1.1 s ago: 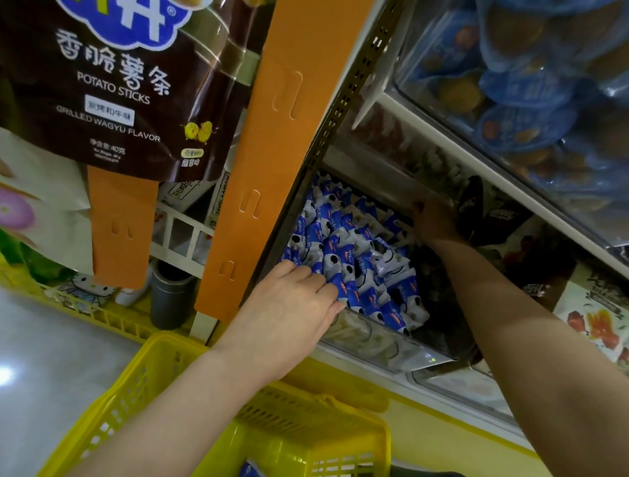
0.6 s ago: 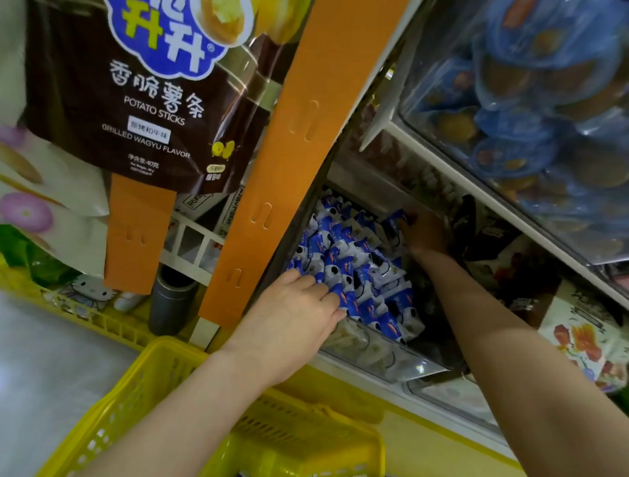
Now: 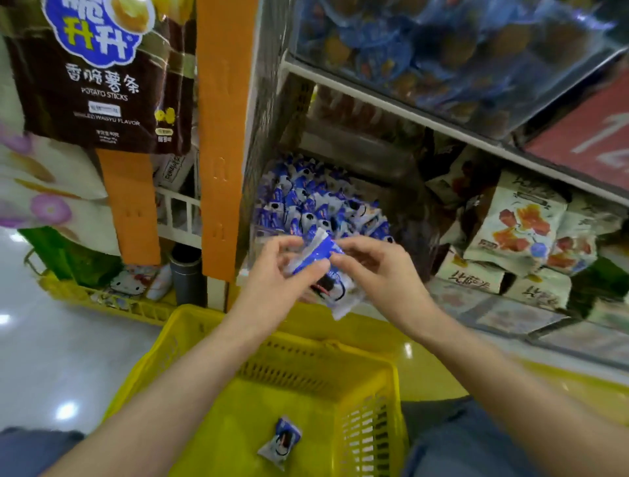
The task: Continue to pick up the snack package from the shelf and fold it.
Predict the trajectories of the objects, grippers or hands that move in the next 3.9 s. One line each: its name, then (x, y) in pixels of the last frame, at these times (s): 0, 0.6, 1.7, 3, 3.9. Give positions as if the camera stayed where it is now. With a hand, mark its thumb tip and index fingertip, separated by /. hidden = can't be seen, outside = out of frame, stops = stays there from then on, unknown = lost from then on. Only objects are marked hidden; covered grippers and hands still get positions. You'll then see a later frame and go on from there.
blue and white snack packet: (324, 272) (347, 364) (334, 343) (340, 399) (314, 425)
left hand: (324, 259)/(312, 240) (350, 337)/(349, 325) (339, 332)/(340, 314) (344, 410)/(341, 389) (306, 422)/(301, 408)
right hand: (328, 256)/(322, 251) (338, 354)/(342, 350) (335, 352)/(341, 317) (393, 371)/(400, 358) (396, 384)/(395, 371)

